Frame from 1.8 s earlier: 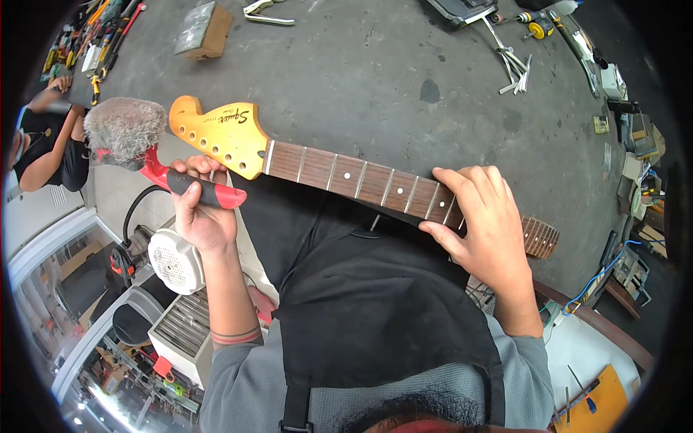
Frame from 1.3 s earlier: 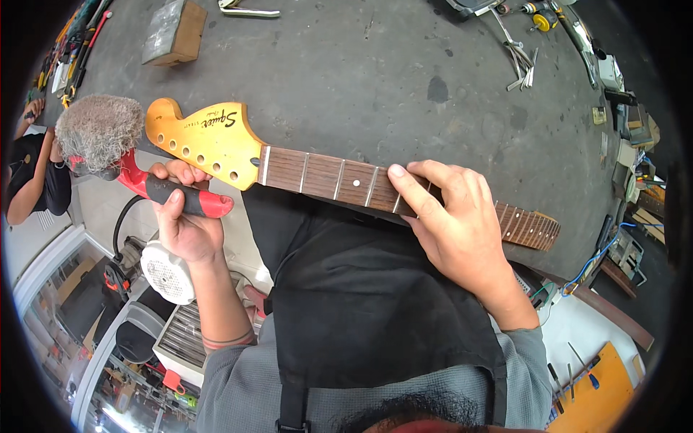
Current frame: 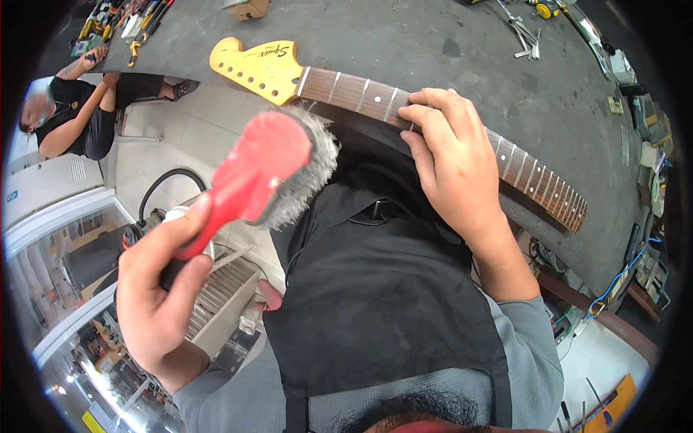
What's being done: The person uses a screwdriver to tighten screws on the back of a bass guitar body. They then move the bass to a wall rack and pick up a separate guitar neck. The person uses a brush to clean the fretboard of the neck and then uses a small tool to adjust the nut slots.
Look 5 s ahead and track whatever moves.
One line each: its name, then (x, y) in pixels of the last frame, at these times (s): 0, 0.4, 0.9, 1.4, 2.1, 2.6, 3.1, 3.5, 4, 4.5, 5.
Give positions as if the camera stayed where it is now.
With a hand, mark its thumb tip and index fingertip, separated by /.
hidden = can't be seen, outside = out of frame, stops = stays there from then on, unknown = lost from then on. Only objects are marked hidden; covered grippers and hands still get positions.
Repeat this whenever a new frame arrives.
red-handled bristle brush: (251, 184) (262, 162) (258, 119) (202, 64) (278, 77) (285, 112) (299, 122) (381, 52) (478, 103) (571, 198) (582, 245)
guitar neck with yellow headstock: (409, 110) (410, 111) (409, 109) (406, 107) (407, 103) (422, 110) (435, 116) (437, 112) (439, 116) (490, 145) (450, 120)
left hand: (205, 249)/(206, 191) (224, 230)/(222, 182) (222, 183)/(219, 137) (196, 113)/(188, 85) (257, 143)/(249, 105) (253, 179)/(249, 137) (264, 191)/(261, 143) (335, 117)/(341, 71) (420, 144)/(435, 97) (485, 261)/(538, 232) (533, 196)/(555, 162)
right hand: (413, 134)/(412, 112) (414, 135)/(414, 111) (414, 132)/(409, 103) (415, 130)/(412, 100) (415, 122)/(416, 96) (413, 122)/(424, 94) (426, 129)/(442, 95) (476, 155)/(501, 119) (471, 153)/(510, 118) (552, 270)/(549, 235) (574, 271)/(589, 252)

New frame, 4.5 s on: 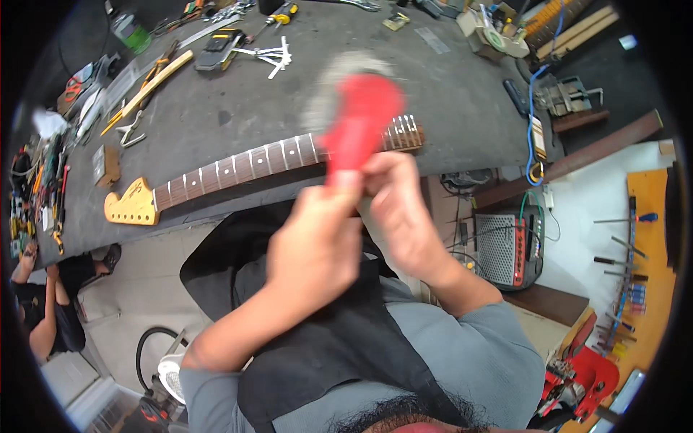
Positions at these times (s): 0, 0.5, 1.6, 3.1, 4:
red-handled bristle brush: (353, 132) (433, 148) (446, 153) (379, 140) (366, 127)
guitar neck with yellow headstock: (260, 162) (253, 165) (250, 168) (240, 171) (239, 168)
left hand: (342, 235)/(350, 180) (357, 157)/(351, 119) (364, 159)/(348, 128) (337, 164)/(323, 132) (328, 164)/(312, 134)
right hand: (376, 193)/(366, 173) (444, 171)/(448, 145) (457, 150)/(450, 125) (385, 160)/(384, 112) (387, 144)/(388, 106)

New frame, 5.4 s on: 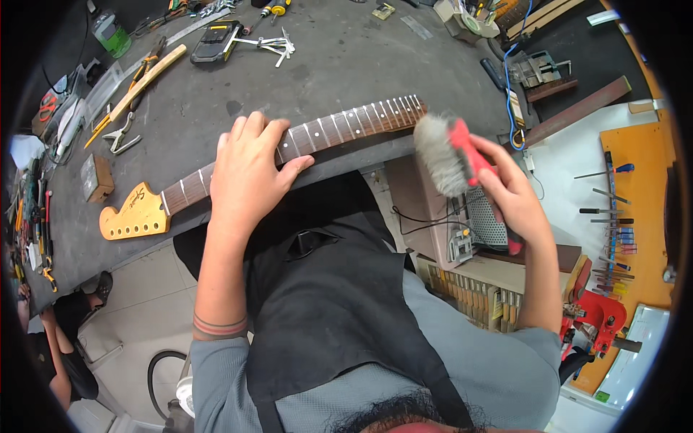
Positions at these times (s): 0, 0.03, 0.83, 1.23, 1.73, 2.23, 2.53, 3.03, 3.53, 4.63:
red-handled bristle brush: (463, 160) (468, 156) (179, 156) (385, 98) (323, 130) (119, 254) (111, 204) (452, 14) outside outside
guitar neck with yellow headstock: (256, 158) (253, 159) (272, 150) (258, 153) (264, 149) (262, 162) (266, 156) (262, 153) (262, 153) (262, 164)
left hand: (308, 156)/(286, 133) (311, 155)/(289, 131) (190, 211)/(158, 135) (372, 126)/(397, 89) (315, 162)/(344, 117) (130, 281)/(107, 232) (128, 250)/(100, 223) (428, 152)/(435, 127) (429, 196)/(441, 172) (211, 202)/(168, 179)
right hand: (481, 163)/(469, 135) (484, 162)/(467, 133) (387, 139)/(389, 89) (386, 135)/(395, 89) (390, 139)/(405, 71) (413, 134)/(404, 79) (410, 129)/(404, 87) (406, 46)/(409, 35) (406, 24)/(411, 18) (377, 1)/outside

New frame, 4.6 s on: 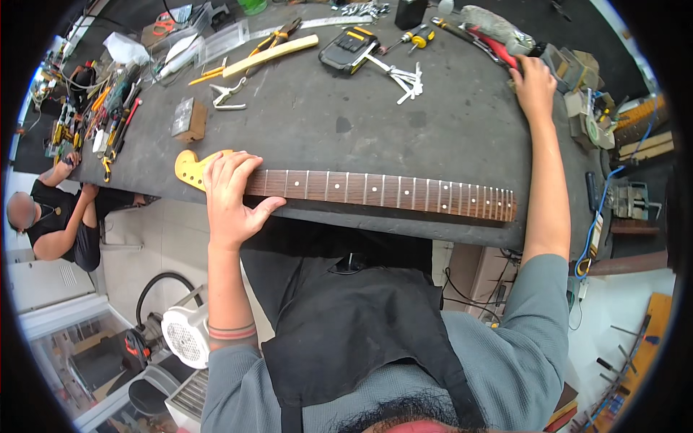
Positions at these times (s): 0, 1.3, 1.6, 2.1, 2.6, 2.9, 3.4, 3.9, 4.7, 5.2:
guitar neck with yellow headstock: (349, 188) (341, 188) (341, 183) (343, 181) (343, 180) (342, 178) (337, 174) (335, 175) (336, 179) (339, 182)
left hand: (288, 200)/(257, 160) (277, 205)/(270, 172) (258, 199)/(252, 168) (254, 199)/(251, 166) (253, 202)/(253, 166) (253, 192)/(255, 163) (258, 186)/(256, 160) (228, 174)/(228, 157) (203, 167)/(206, 156) (201, 168)/(205, 156)
right hand: (515, 69)/(519, 57) (469, 114)/(467, 111) (474, 109)/(469, 106) (474, 106)/(469, 105) (474, 105)/(468, 104) (477, 102)/(472, 100) (479, 102)/(474, 101) (454, 158)/(450, 134) (252, 187)/(254, 164) (252, 189)/(256, 166)

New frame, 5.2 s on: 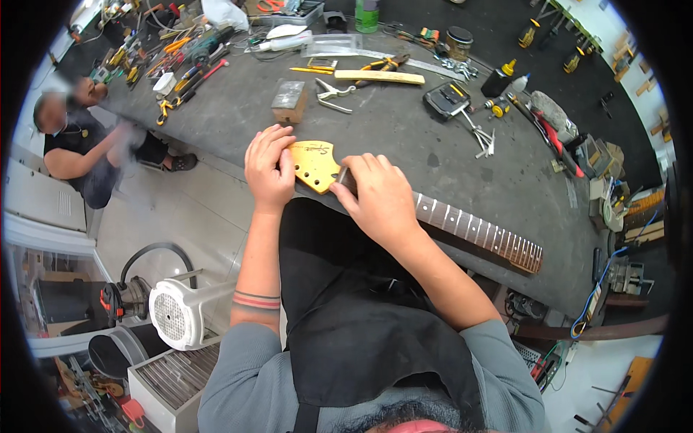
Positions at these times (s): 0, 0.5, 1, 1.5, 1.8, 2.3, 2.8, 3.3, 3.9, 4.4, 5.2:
left hand: (284, 150)/(292, 141) (284, 151)/(291, 141) (288, 150)/(293, 142) (286, 151)/(293, 143) (286, 151)/(293, 143) (286, 151)/(292, 144) (288, 150)/(291, 146) (290, 150)/(290, 146) (288, 156)/(289, 152) (291, 168)/(287, 162) (295, 173)/(292, 161)
right hand: (337, 188)/(350, 168) (341, 189)/(352, 171) (344, 185)/(353, 164) (346, 188)/(354, 167) (350, 192)/(353, 165) (352, 194)/(353, 165) (357, 197)/(342, 173) (367, 204)/(342, 182) stops

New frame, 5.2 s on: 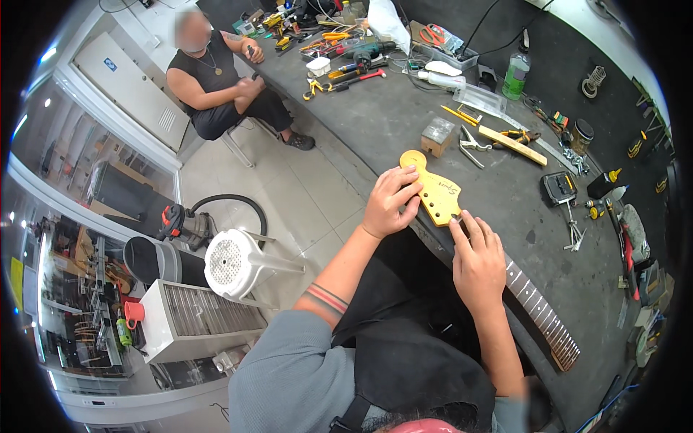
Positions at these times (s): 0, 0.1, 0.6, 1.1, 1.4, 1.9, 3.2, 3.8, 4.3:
left hand: (417, 198)/(420, 186) (418, 198)/(421, 186) (416, 198)/(422, 185) (413, 198)/(420, 185) (435, 213)/(446, 201) (445, 220)/(457, 208) stops
right hand: (464, 249)/(457, 221) (465, 250)/(458, 221) (467, 249)/(461, 223) (457, 223)/(464, 211) (467, 237)/(477, 221) (454, 229)/(468, 218) stops

